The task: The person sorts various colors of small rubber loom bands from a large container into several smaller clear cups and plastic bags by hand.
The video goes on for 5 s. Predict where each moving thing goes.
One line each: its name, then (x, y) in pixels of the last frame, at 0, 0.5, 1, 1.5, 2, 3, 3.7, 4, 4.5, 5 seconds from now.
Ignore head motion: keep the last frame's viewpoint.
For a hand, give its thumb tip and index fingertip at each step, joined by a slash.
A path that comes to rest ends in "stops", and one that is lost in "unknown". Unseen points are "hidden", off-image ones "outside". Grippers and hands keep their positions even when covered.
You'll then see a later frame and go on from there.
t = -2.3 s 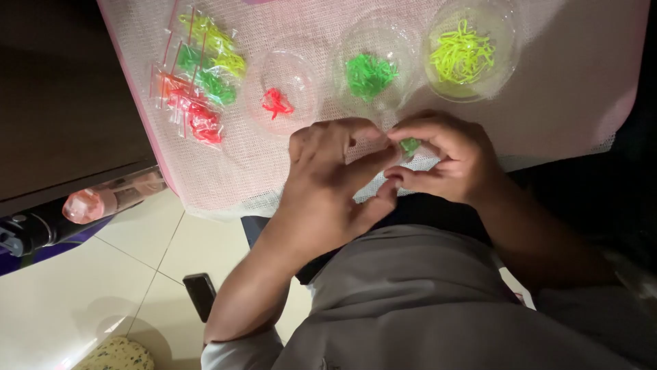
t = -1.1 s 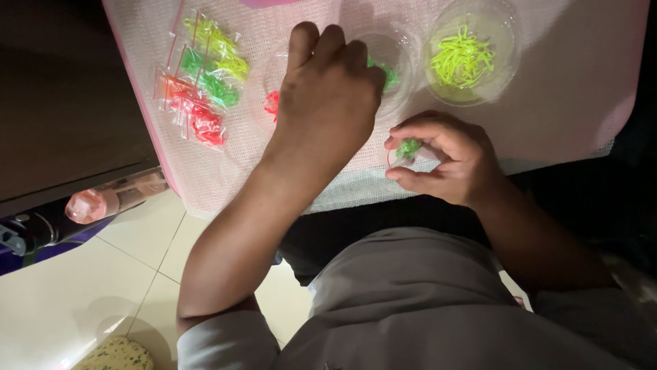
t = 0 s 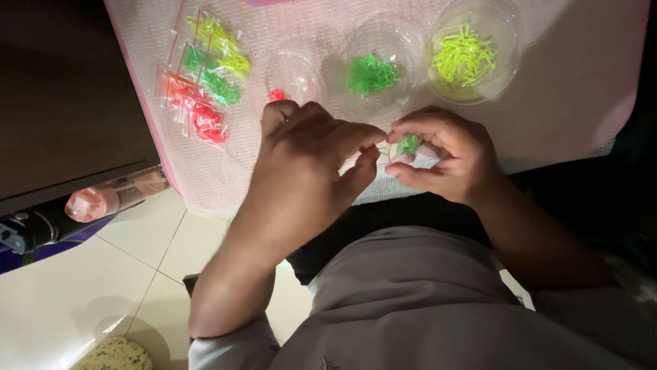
small zip bag of green loom bands: (407, 147) (406, 147) (407, 148) (414, 148) (405, 157) (382, 167) (378, 169) (371, 172) (369, 182) (369, 185)
left hand: (372, 146)/(379, 143) (391, 152)/(390, 140) (395, 168)/(397, 153) (385, 162)/(387, 157) (400, 169)/(396, 165) (367, 175)/(365, 159) (361, 175)/(363, 169) (361, 177)/(360, 173) (364, 180)/(364, 173) (355, 184)/(356, 178)
right hand: (387, 172)/(395, 130) (389, 173)/(398, 131) (387, 171)/(395, 131) (391, 145)/(395, 123) (403, 156)/(401, 133) (371, 176)/(374, 137) (372, 192)/(365, 134) (383, 183)/(372, 167) (376, 186)/(369, 171) (377, 183)/(369, 168)

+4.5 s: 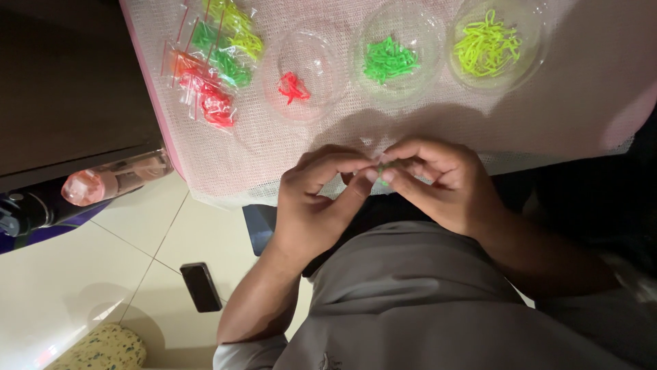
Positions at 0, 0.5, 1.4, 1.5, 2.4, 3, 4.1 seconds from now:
small zip bag of green loom bands: (383, 172) (383, 175) (380, 185) (376, 186) (232, 139) (232, 77) (232, 73)
left hand: (379, 170)/(380, 162) (369, 173)/(371, 167) (371, 180)/(371, 187) (368, 182)/(366, 191) (213, 139)/(224, 146) (207, 70)/(206, 67) (235, 76)/(229, 78)
right hand: (389, 176)/(382, 161) (391, 173)/(384, 158) (386, 177)/(383, 176) (389, 177)/(386, 182) (383, 180)/(388, 178) (385, 168)/(392, 170) (382, 170)/(387, 168)

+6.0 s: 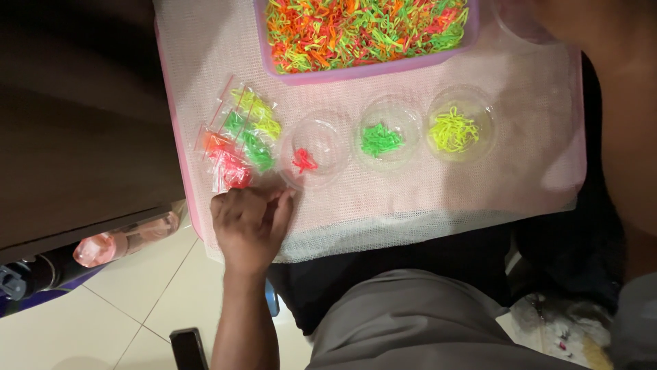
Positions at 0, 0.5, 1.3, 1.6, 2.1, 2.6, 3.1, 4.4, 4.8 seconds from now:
small clear zip bag: hidden hidden (402, 205) (400, 217) (388, 212) (383, 221) stops
left hand: (289, 191)/(273, 204) (288, 190)/(274, 204) (379, 263)/(379, 254) (397, 237)/(394, 229) (386, 224)/(379, 217) (364, 225)/(365, 229) (360, 230)/(369, 225) (374, 230)/(372, 227) (366, 235)/(367, 231)

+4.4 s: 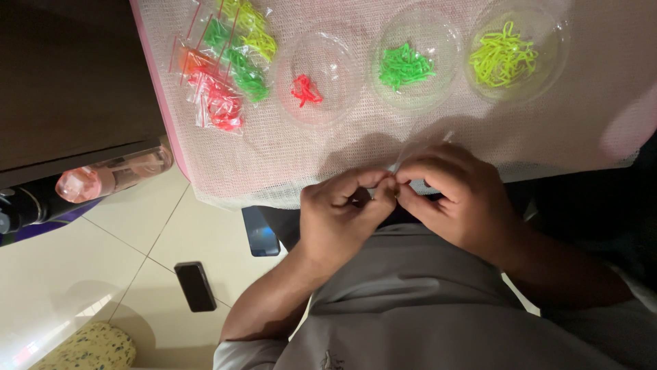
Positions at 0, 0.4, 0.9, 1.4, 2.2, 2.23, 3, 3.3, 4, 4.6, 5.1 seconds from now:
left hand: (388, 178)/(387, 174) (379, 183)/(380, 178) (374, 180)/(377, 184) (393, 181)/(386, 172) (382, 181)/(385, 173) (385, 180)/(385, 171) (381, 178)/(385, 174) (388, 180)/(383, 174) (374, 175)/(374, 183) (403, 181)/(396, 169) (395, 180)/(394, 174)
right hand: (398, 176)/(394, 178) (394, 182)/(396, 180) (395, 181)/(400, 182) (399, 170)/(395, 168) (396, 176)/(400, 171) (397, 176)/(400, 169) (395, 174)/(394, 175) (398, 169)/(398, 172) (398, 173)/(395, 175) (410, 165)/(403, 167) (413, 181)/(405, 174)

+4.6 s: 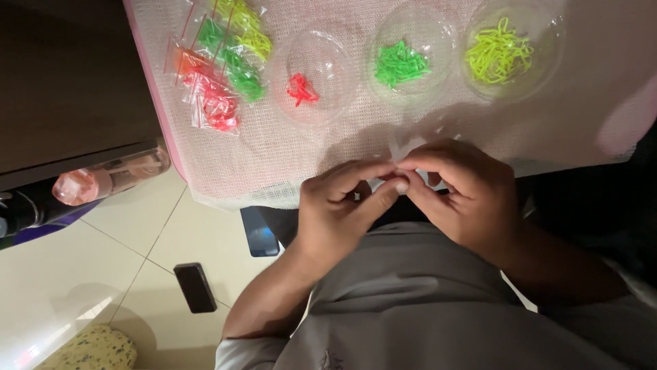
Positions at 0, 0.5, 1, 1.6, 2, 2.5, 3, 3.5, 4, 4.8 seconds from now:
small clear zip bag: (402, 164) (397, 165) (397, 166) (405, 185) (410, 192) (413, 179) (413, 185) (412, 186) (418, 185) (453, 190)
left hand: (400, 178)/(393, 166) (392, 177)/(391, 171) (388, 176)/(385, 172) (373, 186)/(378, 188) (378, 192)/(383, 195) (387, 183)/(386, 175) (387, 185)/(390, 186) (386, 185)/(391, 185) (400, 199)/(410, 178) (445, 208)/(448, 184)
right hand: (407, 162)/(400, 164) (411, 178)/(403, 171) (399, 171)/(394, 169) (392, 196)/(389, 169) (388, 208)/(384, 171) (388, 186)/(395, 155) (388, 190)/(390, 160) (390, 189)/(390, 165) (402, 209)/(391, 164) (430, 221)/(417, 176)

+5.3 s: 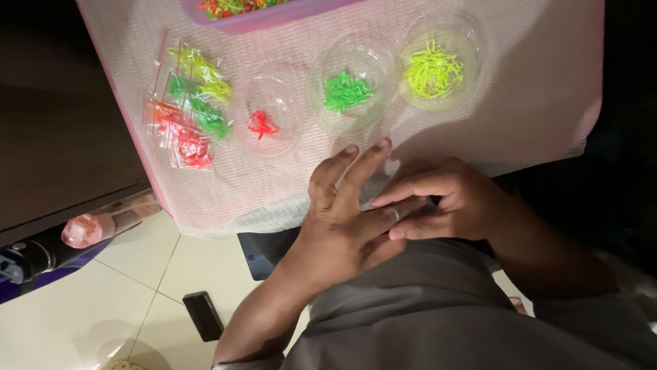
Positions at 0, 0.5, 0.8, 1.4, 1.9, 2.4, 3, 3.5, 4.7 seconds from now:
small clear zip bag: (409, 210) (520, 106) (512, 100) (506, 96) (496, 99) (471, 136) (392, 170) (387, 174) (389, 178)
pinch of yellow loom bands: hidden hidden hidden hidden (448, 67) (438, 114) (364, 173) (368, 172) (379, 173)
left hand: (415, 228)/(406, 209) (398, 153)/(395, 135) (401, 83)/(405, 88) (414, 68)/(416, 72) (430, 62)/(430, 73) (418, 124)/(415, 127) (349, 182)/(346, 185) (354, 174)/(352, 180) (367, 174)/(360, 173)
right hand: (392, 236)/(375, 203) (486, 132)/(512, 79) (483, 115)/(505, 67) (469, 114)/(501, 62) (452, 112)/(486, 70) (430, 145)/(465, 107) (368, 189)/(377, 149) (366, 194)/(372, 156) (367, 193)/(372, 158)

